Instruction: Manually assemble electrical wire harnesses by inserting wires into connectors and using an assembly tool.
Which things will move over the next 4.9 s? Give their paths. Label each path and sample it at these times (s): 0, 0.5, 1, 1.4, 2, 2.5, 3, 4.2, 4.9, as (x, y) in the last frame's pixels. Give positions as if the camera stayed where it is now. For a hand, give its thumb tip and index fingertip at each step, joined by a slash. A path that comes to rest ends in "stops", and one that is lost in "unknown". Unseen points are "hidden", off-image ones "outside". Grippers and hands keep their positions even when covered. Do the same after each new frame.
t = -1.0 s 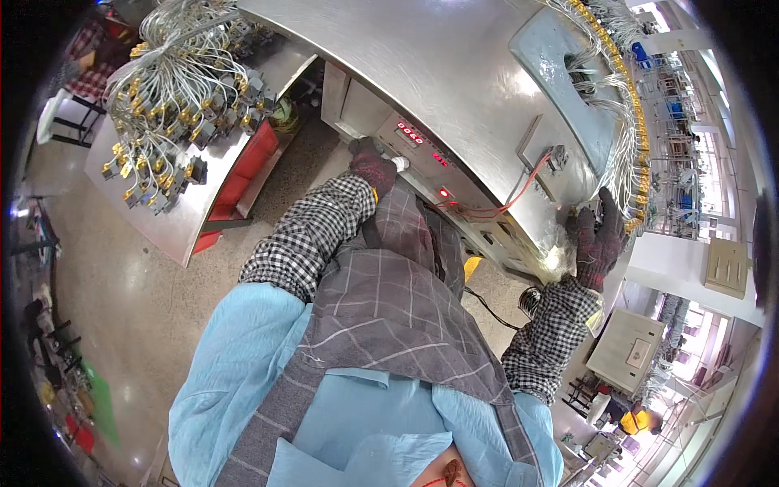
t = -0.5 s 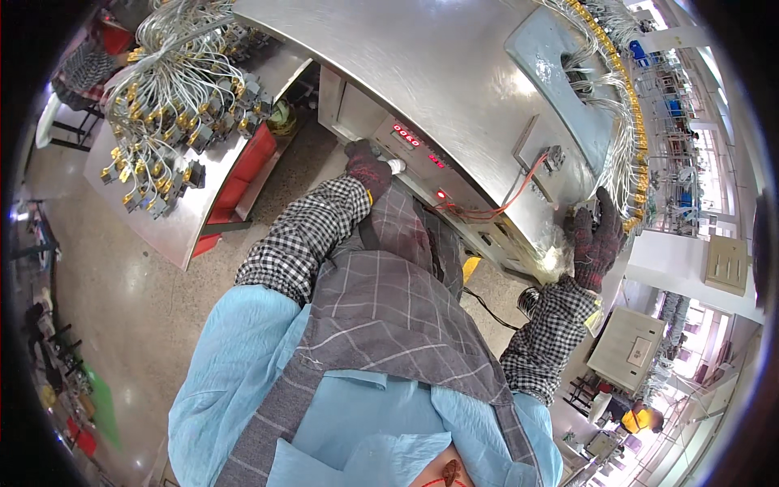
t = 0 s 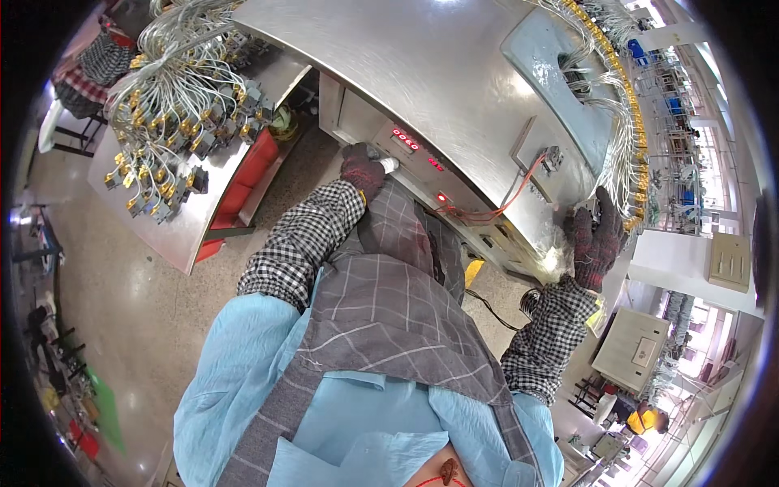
white wire bundle with yellow connectors: (567, 15) (567, 15) (567, 15) (567, 15) (567, 15) (567, 15) (567, 15) (567, 15) outside
white wire bundle with yellow connectors: (622, 146) (622, 146) (622, 146) (622, 146) (622, 146) (622, 146) (622, 146) (639, 78) (643, 125)
left hand: (391, 164)/(371, 153) (390, 164)/(369, 150) (392, 166)/(373, 155) (380, 219)/(387, 202) (498, 326)/(521, 314) (493, 346)/(522, 340) (528, 75)/(558, 47) outside (545, 51)/(546, 47)
right hand: (582, 208)/(603, 192) (581, 208)/(602, 191) (582, 208)/(602, 192) (579, 208)/(601, 189) (575, 216)/(595, 195) (576, 213)/(597, 193) (617, 170)/(645, 152) (611, 81)/(609, 59) (621, 128)/(622, 129)

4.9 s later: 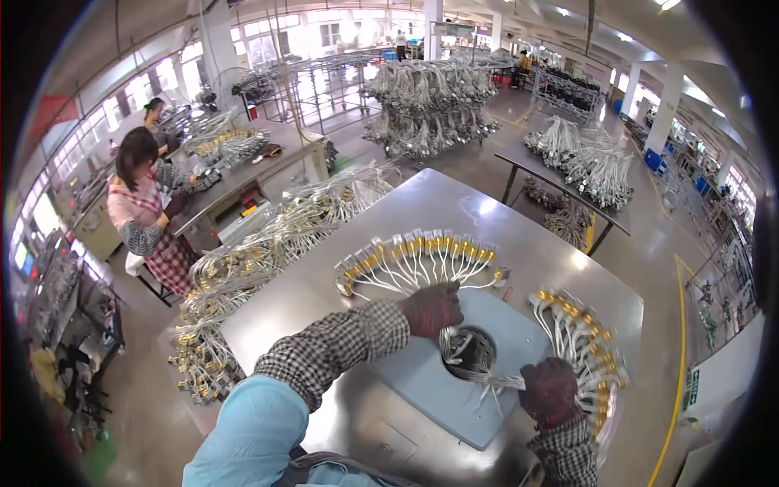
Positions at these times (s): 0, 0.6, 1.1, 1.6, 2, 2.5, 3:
white wire bundle with yellow connectors: (421, 270) (262, 267) (153, 334) (226, 304) hidden hidden hidden
white wire bundle with yellow connectors: (570, 356) (580, 423) (516, 331) (246, 257) (157, 283) (213, 311) (212, 281)
left hand: (444, 325)/(447, 319) (245, 254)/(247, 241) (119, 314)/(119, 305) (219, 319)/(204, 307) (197, 374)/(199, 373) (194, 382)/(193, 384) (192, 288)/(193, 279)
right hand: (528, 380)/(530, 379) (610, 382)/(630, 358) (585, 288)/(620, 261) (266, 224)/(273, 206) (175, 246)/(173, 236) (213, 289)/(214, 293) (222, 190)/(200, 142)

